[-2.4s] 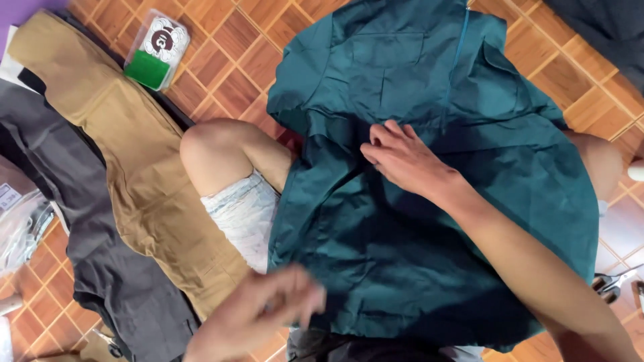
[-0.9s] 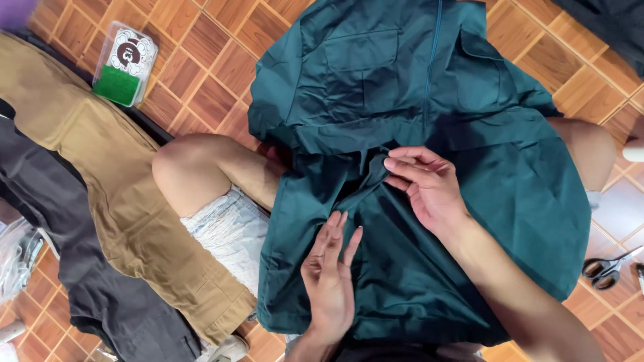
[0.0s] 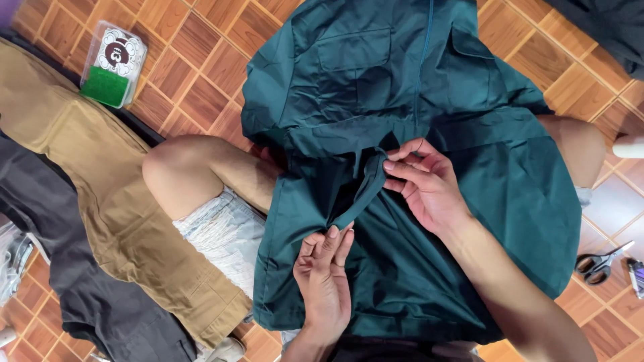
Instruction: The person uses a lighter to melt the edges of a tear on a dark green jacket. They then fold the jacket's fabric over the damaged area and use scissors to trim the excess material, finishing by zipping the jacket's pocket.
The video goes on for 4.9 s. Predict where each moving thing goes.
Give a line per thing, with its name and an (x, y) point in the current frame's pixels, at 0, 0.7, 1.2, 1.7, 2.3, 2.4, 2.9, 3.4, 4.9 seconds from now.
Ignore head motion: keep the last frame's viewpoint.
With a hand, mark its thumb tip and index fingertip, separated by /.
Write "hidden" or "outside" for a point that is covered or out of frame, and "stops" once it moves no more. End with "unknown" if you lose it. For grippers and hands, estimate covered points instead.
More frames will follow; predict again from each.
dark green jacket: (402, 169) (408, 171) (407, 164) (433, 156) (444, 151) (438, 152) (447, 163) (445, 162) (372, 157)
left hand: (333, 236)/(325, 240) (316, 205)/(300, 232) (437, 186)/(440, 168) (498, 143)/(515, 148) (513, 143)/(497, 156) (503, 141)/(501, 152) (487, 108)/(487, 108) (415, 117)/(422, 100) (272, 88)/(271, 100)
right hand: (387, 167)/(399, 159) (465, 163)/(473, 152) (550, 225)/(561, 217) (555, 235)/(549, 247) (568, 235)/(563, 245) (566, 235)/(562, 244) (561, 164)/(607, 146) (542, 109)/(534, 112) (303, 97)/(305, 96)

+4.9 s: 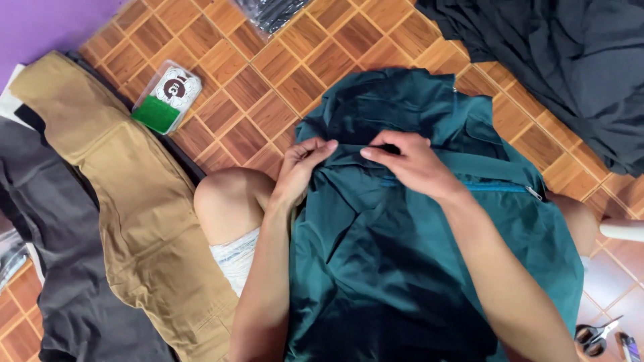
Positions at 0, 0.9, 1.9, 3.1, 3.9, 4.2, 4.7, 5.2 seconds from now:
dark green jacket: (418, 211) (411, 209) (410, 208) (491, 224) (504, 234) (501, 237) (491, 233) (492, 234)
left hand: (335, 143)/(331, 152) (353, 187)/(347, 164) (342, 171)/(337, 153) (525, 194)/(535, 158) (520, 167)/(515, 174) (501, 161)/(497, 170) (498, 164)/(494, 175) (490, 160)/(487, 170)
right hand: (365, 155)/(365, 153) (371, 147)/(374, 145) (397, 166)/(385, 149) (552, 187)/(553, 182) (570, 200)/(570, 193) (571, 187)/(572, 184) (568, 205)/(564, 202) (583, 194)/(581, 193)

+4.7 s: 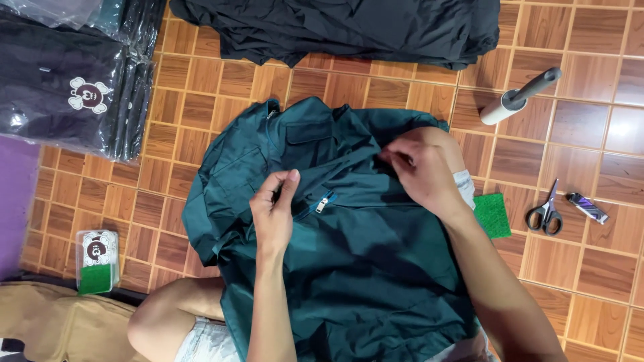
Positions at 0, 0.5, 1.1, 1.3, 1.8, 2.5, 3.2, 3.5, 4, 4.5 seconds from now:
dark green jacket: (334, 226) (334, 228) (344, 229) (343, 230) (341, 232) (333, 229) (311, 237) (302, 241) (309, 238) (301, 240)
left hand: (293, 175)/(300, 182) (289, 174)/(295, 182) (310, 200)/(311, 209) (333, 208)/(324, 208) (319, 189)/(319, 208) (321, 205)/(314, 193) (339, 214)/(324, 215) (333, 202)/(326, 205) (339, 208)/(333, 210) (332, 205)/(330, 202)
right hand: (386, 157)/(382, 156) (386, 143)/(384, 143) (394, 156)/(388, 156) (385, 176)/(391, 171) (385, 167)/(395, 158) (386, 168)/(379, 139) (337, 186)/(336, 161) (338, 182)/(337, 166) (354, 166)/(360, 159) (339, 177)/(355, 171)

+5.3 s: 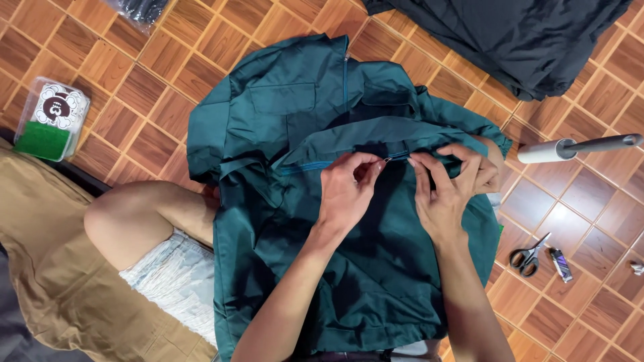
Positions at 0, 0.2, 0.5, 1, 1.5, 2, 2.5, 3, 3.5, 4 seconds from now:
left hand: (379, 164)/(380, 162) (382, 164)/(384, 161) (381, 159)/(384, 158) (376, 153)/(380, 151) (378, 154)/(379, 155) (378, 160)/(381, 158) (381, 158)/(380, 155) (372, 158)/(373, 156) (265, 172)/(264, 172) (263, 172)/(264, 165)
right hand: (421, 151)/(411, 154) (405, 159)/(408, 147) (399, 158)/(402, 152) (397, 157)/(404, 154) (387, 171)/(405, 156) (388, 173)/(405, 167) (392, 164)/(404, 163) (393, 133)/(402, 155) (426, 127)/(424, 151) (418, 141)/(416, 148)

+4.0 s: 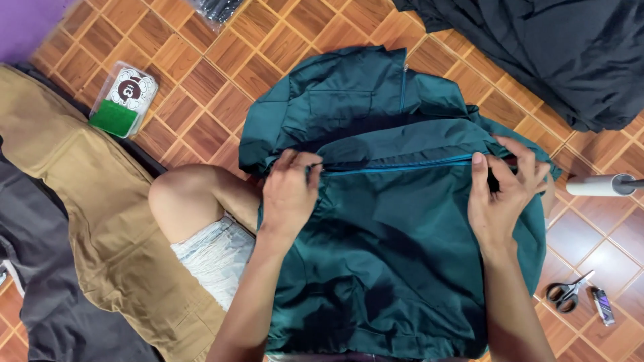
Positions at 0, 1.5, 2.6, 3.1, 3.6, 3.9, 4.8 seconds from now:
dark green jacket: (394, 196) (389, 195) (376, 193) (374, 193) (374, 188) (373, 187) (375, 192)
left hand: (317, 168)/(319, 161) (344, 166)/(335, 159) (349, 178)/(331, 167) (346, 165)/(345, 162) (341, 148)/(342, 144) (346, 158)/(349, 153) (345, 163)/(349, 141)
right hand: (478, 153)/(472, 161) (467, 171)/(470, 176) (456, 158)/(448, 151) (449, 153)/(448, 151) (456, 135)/(453, 141) (457, 137)/(455, 144) (410, 153)/(412, 145)

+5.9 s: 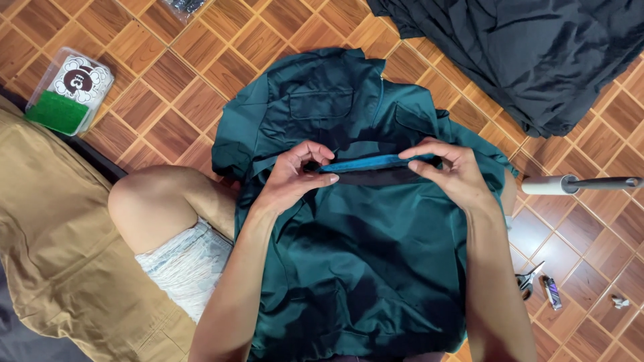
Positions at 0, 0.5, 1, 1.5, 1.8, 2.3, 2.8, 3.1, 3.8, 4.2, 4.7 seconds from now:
left hand: (337, 180)/(332, 155) (338, 180)/(335, 157) (336, 176)/(334, 154) (339, 178)/(334, 155) (339, 179)/(336, 158) (336, 175)/(334, 171) (346, 172)/(343, 167) (346, 174)/(342, 170) (342, 174)/(339, 171) (334, 175)/(332, 177) (335, 176)/(331, 179)
right hand: (405, 167)/(403, 156) (403, 174)/(402, 155) (390, 172)/(394, 155) (348, 166)/(342, 156) (348, 165)/(345, 156) (348, 159)/(347, 149) (347, 161)/(349, 151) (346, 160)/(349, 150) (360, 162)/(359, 154) (542, 199)/(556, 202) (561, 274)/(574, 275)

